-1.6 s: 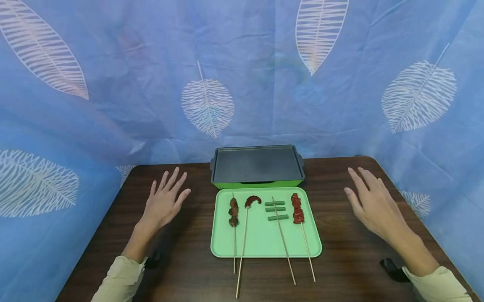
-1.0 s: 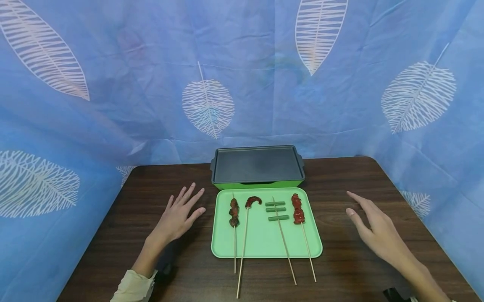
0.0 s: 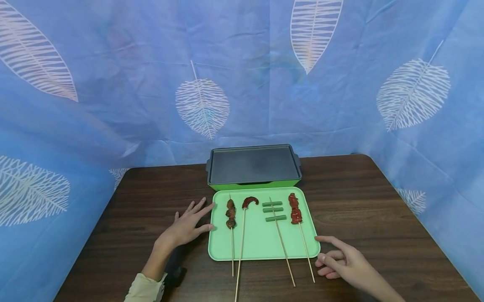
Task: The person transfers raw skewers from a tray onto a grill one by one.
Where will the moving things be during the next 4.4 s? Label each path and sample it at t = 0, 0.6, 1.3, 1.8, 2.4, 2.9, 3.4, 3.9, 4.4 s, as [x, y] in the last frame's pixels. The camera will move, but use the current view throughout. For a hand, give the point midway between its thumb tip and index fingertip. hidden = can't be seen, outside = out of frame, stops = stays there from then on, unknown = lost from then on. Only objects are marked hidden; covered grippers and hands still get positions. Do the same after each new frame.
red meat skewer: [296, 215] [295, 215] [298, 209] [289, 194] [267, 170] [248, 158] [229, 158] [224, 163] [223, 166]
right hand: [324, 245] [313, 253] [315, 253] [307, 239] [282, 214] [260, 197] [238, 193] [230, 193] [229, 193]

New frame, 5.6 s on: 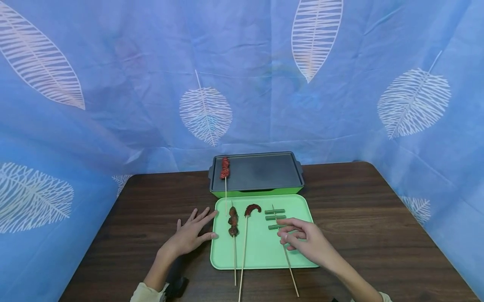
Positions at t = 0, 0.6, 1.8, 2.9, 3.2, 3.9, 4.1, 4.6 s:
green vegetable skewer: [275, 218] [275, 218] [279, 215] [260, 178] [253, 167] [245, 165] stops
right hand: [284, 229] [306, 259] [296, 258] [273, 218] [264, 205] [255, 194] stops

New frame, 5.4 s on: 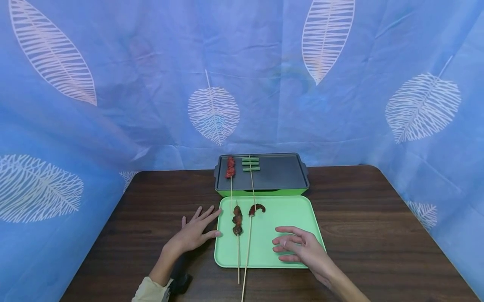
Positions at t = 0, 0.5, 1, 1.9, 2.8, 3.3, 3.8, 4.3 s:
curled octopus tentacle skewer: [253, 210] [253, 210] [253, 209] [257, 208] [271, 183] [274, 158] [272, 153] [269, 159]
right hand: [283, 235] [271, 264] [256, 264] [269, 264] [283, 247] [284, 213] [282, 201] [281, 200]

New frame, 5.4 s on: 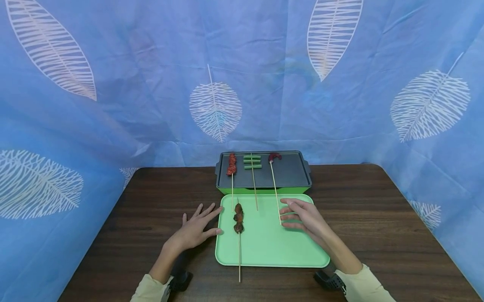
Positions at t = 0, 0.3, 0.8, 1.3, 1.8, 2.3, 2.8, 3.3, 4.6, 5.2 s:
brown meat skewer: [239, 222] [239, 222] [239, 222] [239, 222] [239, 222] [240, 221] [244, 217] [242, 213] [270, 165] [291, 157]
right hand: [290, 201] [294, 213] [289, 243] [267, 256] [252, 251] [248, 247] [250, 248] [253, 249] [279, 199] [301, 188]

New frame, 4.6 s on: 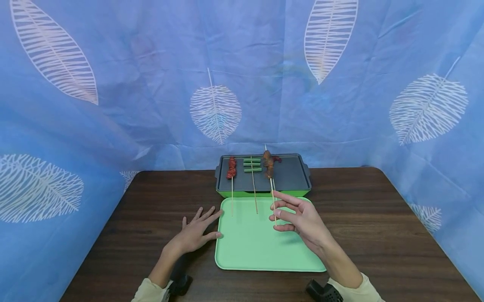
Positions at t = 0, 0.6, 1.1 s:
brown meat skewer: [269, 168] [291, 160] [297, 166]
right hand: [278, 201] [301, 191] [308, 192]

